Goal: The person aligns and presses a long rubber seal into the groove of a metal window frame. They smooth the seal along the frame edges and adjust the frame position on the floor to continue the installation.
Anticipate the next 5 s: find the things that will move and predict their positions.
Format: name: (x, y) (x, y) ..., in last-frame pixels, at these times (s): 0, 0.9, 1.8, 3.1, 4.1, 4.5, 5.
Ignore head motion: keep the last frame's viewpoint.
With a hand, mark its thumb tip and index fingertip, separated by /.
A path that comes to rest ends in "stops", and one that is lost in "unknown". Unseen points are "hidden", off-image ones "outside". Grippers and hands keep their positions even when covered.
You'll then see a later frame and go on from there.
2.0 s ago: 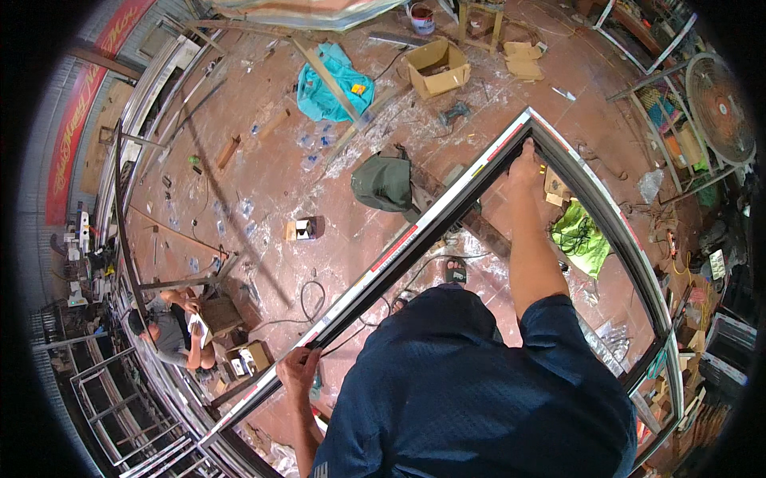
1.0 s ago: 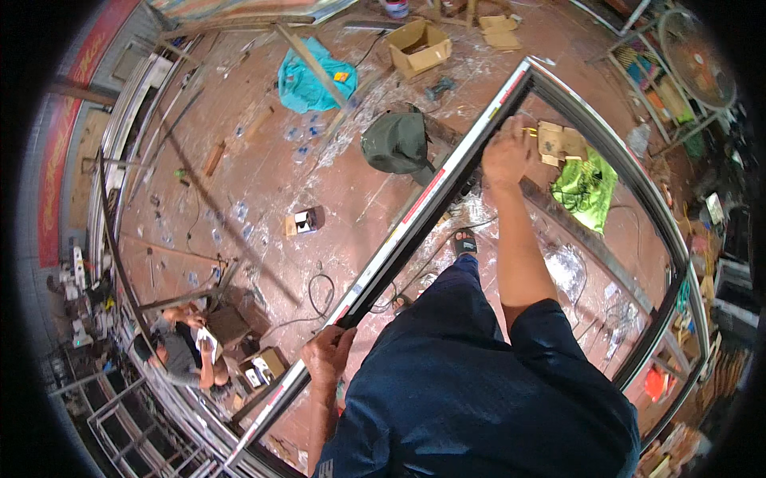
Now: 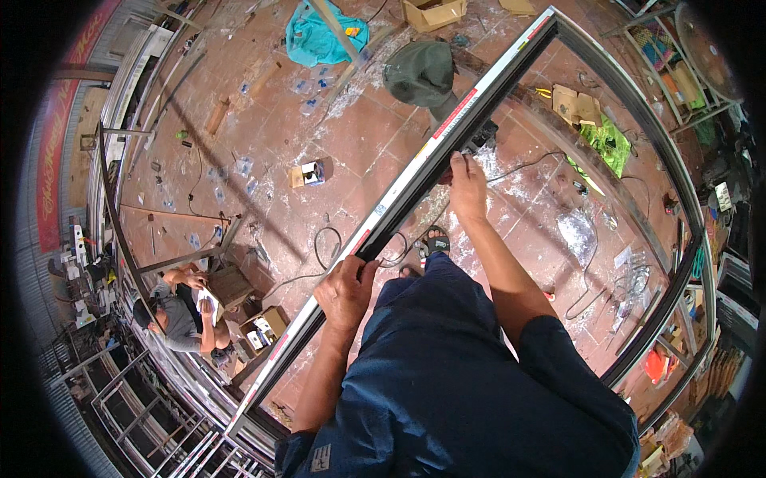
long black rubber seal: (419, 235) (409, 254) (394, 265) (389, 265) (377, 281) (371, 281) (365, 283)
left hand: (374, 263)/(361, 269) (349, 291)/(344, 292) (354, 288)/(349, 285) (352, 288)/(350, 287) (352, 288)/(350, 288) stops
right hand: (452, 155)/(447, 162) (446, 160)/(436, 167) (424, 186)/(416, 192) (394, 227)/(394, 239) (377, 253)/(378, 261) (374, 260)/(372, 260) (368, 267)/(365, 272)

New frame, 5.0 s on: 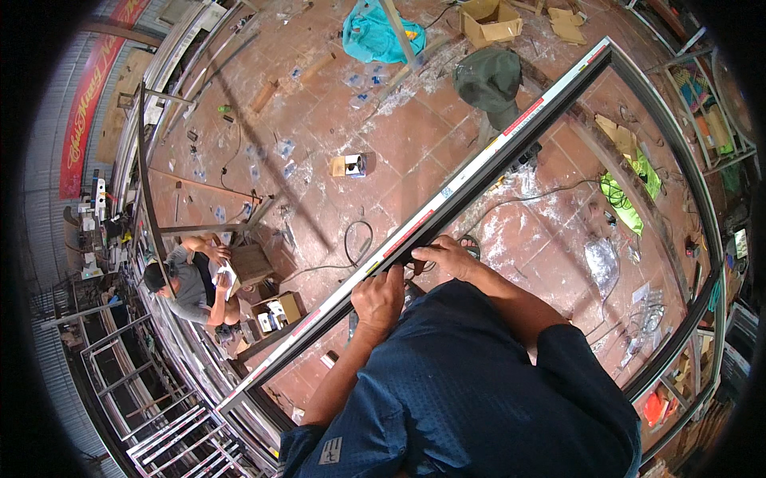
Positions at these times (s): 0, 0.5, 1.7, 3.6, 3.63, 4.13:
long black rubber seal: (409, 268) (406, 266) (390, 281) (375, 301) (374, 301) (367, 301)
left hand: (397, 271)/(396, 276) (396, 276)/(394, 270) (377, 294)/(373, 288) (365, 311)/(361, 308) (365, 312)/(362, 308) (356, 315)/(352, 310)
right hand: (415, 252)/(410, 258) (408, 261)/(402, 263) (405, 264)/(402, 273) (388, 290)/(386, 291) (386, 290)/(384, 292) (382, 290)/(379, 290)

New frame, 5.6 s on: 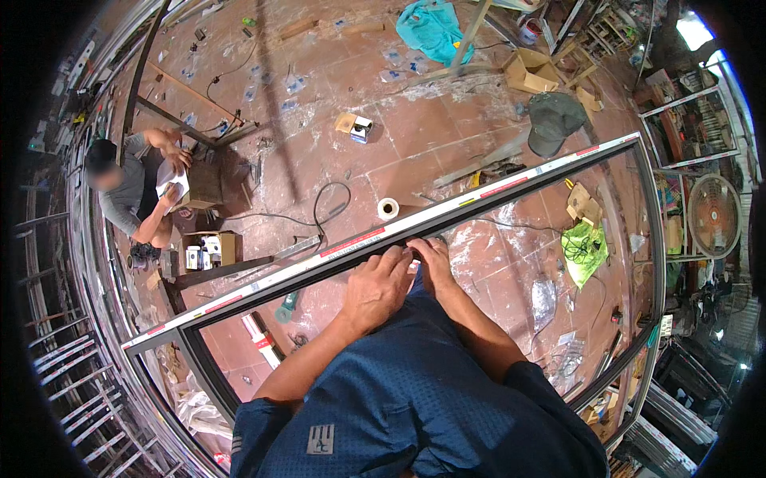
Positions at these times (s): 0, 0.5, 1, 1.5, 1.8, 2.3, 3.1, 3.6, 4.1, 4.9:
long black rubber seal: (407, 245) (412, 240) (418, 238) (425, 234) (426, 236) (435, 231) (453, 220) (467, 214) (477, 208) (473, 226)
left hand: (408, 275)/(408, 255) (411, 277)/(413, 257) (418, 288)/(424, 254) (427, 288)/(428, 259) (438, 285)/(437, 254) (444, 283)/(445, 253) (458, 279)/(461, 242) (466, 275)/(471, 235) (478, 272)/(482, 231) (467, 270)/(460, 249)
right hand: (410, 242)/(405, 242) (419, 236)/(414, 238) (425, 234)/(420, 235) (432, 233)/(426, 234) (430, 232)/(424, 235) (440, 226)/(435, 230) (457, 217)/(451, 220) (467, 210)/(460, 214) (477, 207)/(470, 214) (503, 196)/(492, 198)

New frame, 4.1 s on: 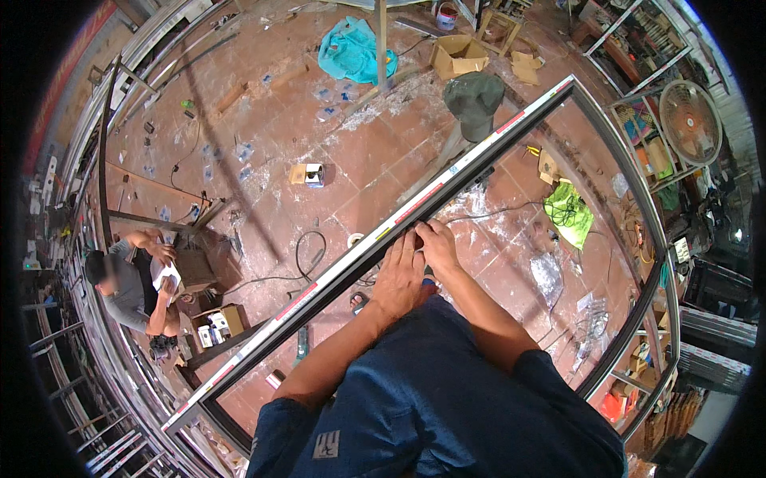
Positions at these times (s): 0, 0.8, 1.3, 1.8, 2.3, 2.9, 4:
long black rubber seal: (413, 227) (418, 244) (419, 233) (396, 258) (396, 244) (389, 264) (388, 272)
left hand: (432, 289)/(420, 250) (416, 292)/(405, 273) (427, 251)/(416, 234) (351, 320)/(344, 310) (328, 286)/(323, 279) (345, 291)/(335, 288) (350, 294)/(341, 295)
right hand: (416, 224)/(414, 233) (437, 204)/(429, 210) (431, 203)/(424, 208) (455, 187)/(448, 193) (479, 173)/(466, 176) (434, 212)/(428, 221) (430, 215)/(426, 227)

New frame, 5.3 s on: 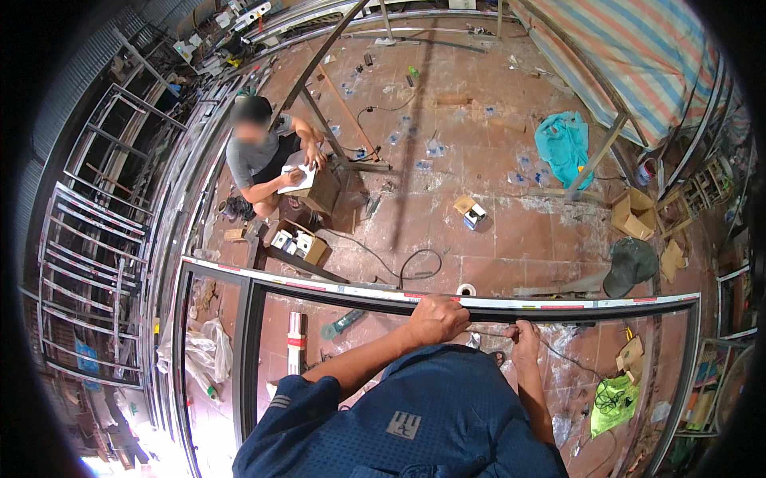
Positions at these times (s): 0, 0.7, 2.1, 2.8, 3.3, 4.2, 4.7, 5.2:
long black rubber seal: (491, 333) (466, 325) (461, 324) (455, 322) (429, 320) (424, 321) (419, 321) (411, 320)
left hand: (466, 325)/(456, 321) (436, 330)/(434, 323) (439, 325)/(436, 320) (440, 324)/(437, 322) (397, 323)/(397, 316) stops
right hand: (519, 320)/(513, 323) (509, 321)/(501, 326) (484, 324)/(476, 325) (470, 322)/(458, 323) (469, 320)/(458, 320) (451, 321)/(443, 321) (441, 319)/(434, 320) (430, 318)/(426, 315)

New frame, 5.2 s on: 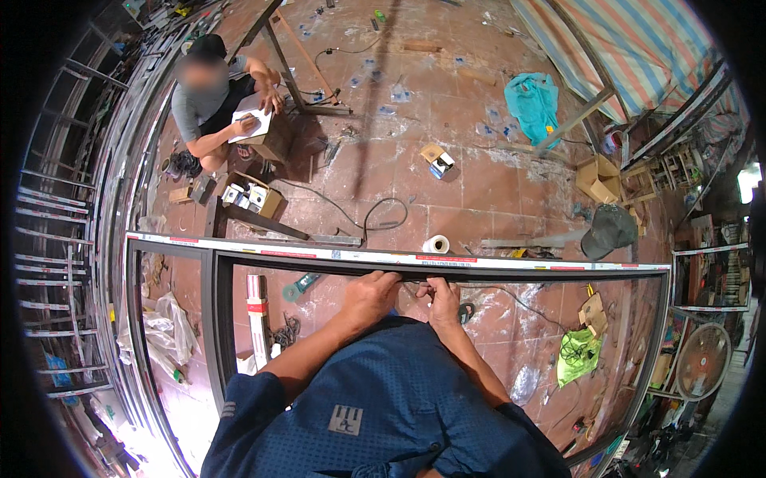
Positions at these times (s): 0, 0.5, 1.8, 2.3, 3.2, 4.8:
long black rubber seal: (413, 282) (401, 279) (389, 281) (377, 280) (376, 279) (471, 287)
left hand: (397, 284)/(396, 279) (376, 282)/(375, 277) (377, 279)/(375, 276) (361, 284)/(360, 277) (359, 280)/(361, 274) (409, 307)/(425, 283)
right hand: (431, 278)/(425, 275) (425, 276)/(416, 277) (402, 278)/(395, 276) (397, 276)/(389, 277) (387, 277)/(383, 273) (511, 281)/(507, 286)

